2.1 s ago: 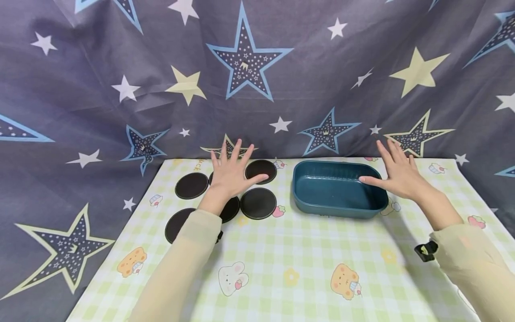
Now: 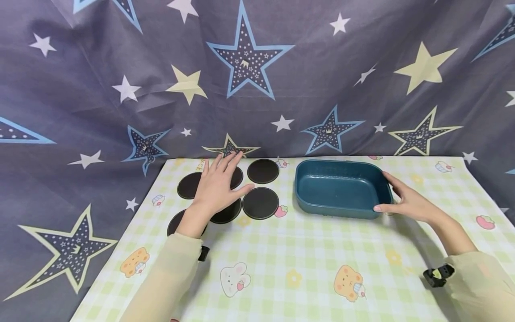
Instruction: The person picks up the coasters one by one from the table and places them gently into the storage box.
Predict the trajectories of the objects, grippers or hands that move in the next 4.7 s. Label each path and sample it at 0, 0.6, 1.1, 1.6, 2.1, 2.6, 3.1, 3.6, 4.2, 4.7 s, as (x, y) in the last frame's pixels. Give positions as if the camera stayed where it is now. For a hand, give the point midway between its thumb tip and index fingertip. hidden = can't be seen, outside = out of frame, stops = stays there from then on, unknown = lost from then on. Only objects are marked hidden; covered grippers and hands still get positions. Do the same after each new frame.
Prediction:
left hand: (242, 168) (228, 177) (212, 186) (199, 195) (189, 200) (182, 204) (173, 211) (167, 219) stops

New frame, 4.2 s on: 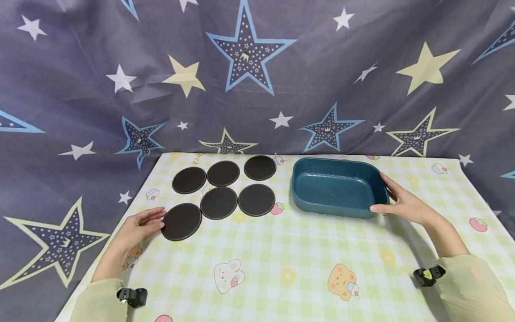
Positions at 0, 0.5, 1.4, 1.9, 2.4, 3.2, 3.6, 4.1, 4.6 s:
round black coaster: (181, 222) (181, 222) (183, 222) (184, 223) (184, 223) (184, 219) (186, 215) (193, 208) (204, 202)
left hand: (160, 214) (162, 214) (167, 222) (169, 224) (172, 224) (169, 216) (167, 210) (175, 204) (185, 198)

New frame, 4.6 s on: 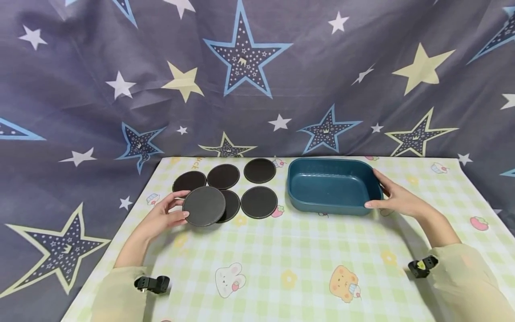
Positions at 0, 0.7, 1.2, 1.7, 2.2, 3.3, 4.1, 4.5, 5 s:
round black coaster: (204, 206) (218, 198) (225, 190) (235, 186) (244, 184) (264, 180) (282, 176) (294, 176) (308, 176)
left hand: (185, 202) (197, 195) (203, 187) (213, 183) (223, 181) (243, 177) (261, 172) (272, 171) (287, 171)

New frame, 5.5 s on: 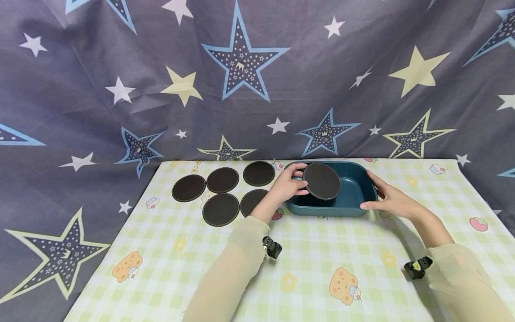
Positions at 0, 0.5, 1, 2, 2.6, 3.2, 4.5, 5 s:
round black coaster: (322, 181) (329, 184) (333, 188) (333, 190) stops
left hand: (300, 174) (309, 176) (314, 178) (314, 181) (314, 182) (313, 185) (312, 179) (309, 178)

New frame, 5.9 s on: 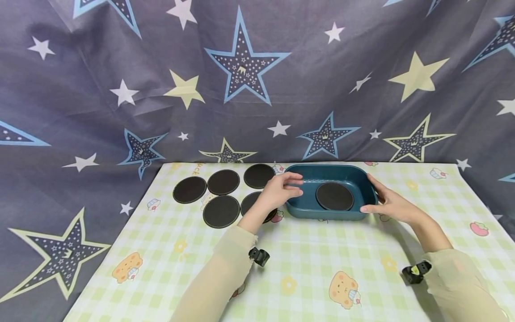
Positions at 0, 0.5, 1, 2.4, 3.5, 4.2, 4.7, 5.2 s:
left hand: (296, 184) (282, 185) (259, 186) (211, 193) (205, 201) (207, 207) (207, 210) (208, 210)

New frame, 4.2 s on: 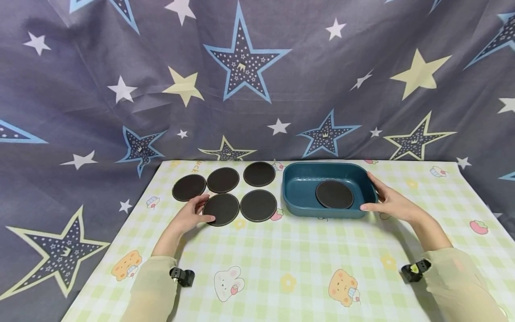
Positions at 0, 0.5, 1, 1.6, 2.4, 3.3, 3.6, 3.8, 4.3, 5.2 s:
round black coaster: (220, 209) (221, 209) (221, 210) (222, 209) (222, 208) (219, 208) (220, 208) (221, 208) (223, 206) (230, 201)
left hand: (206, 205) (207, 208) (208, 209) (209, 209) (208, 206) (200, 202) (201, 202) (201, 201) (203, 198) (208, 194)

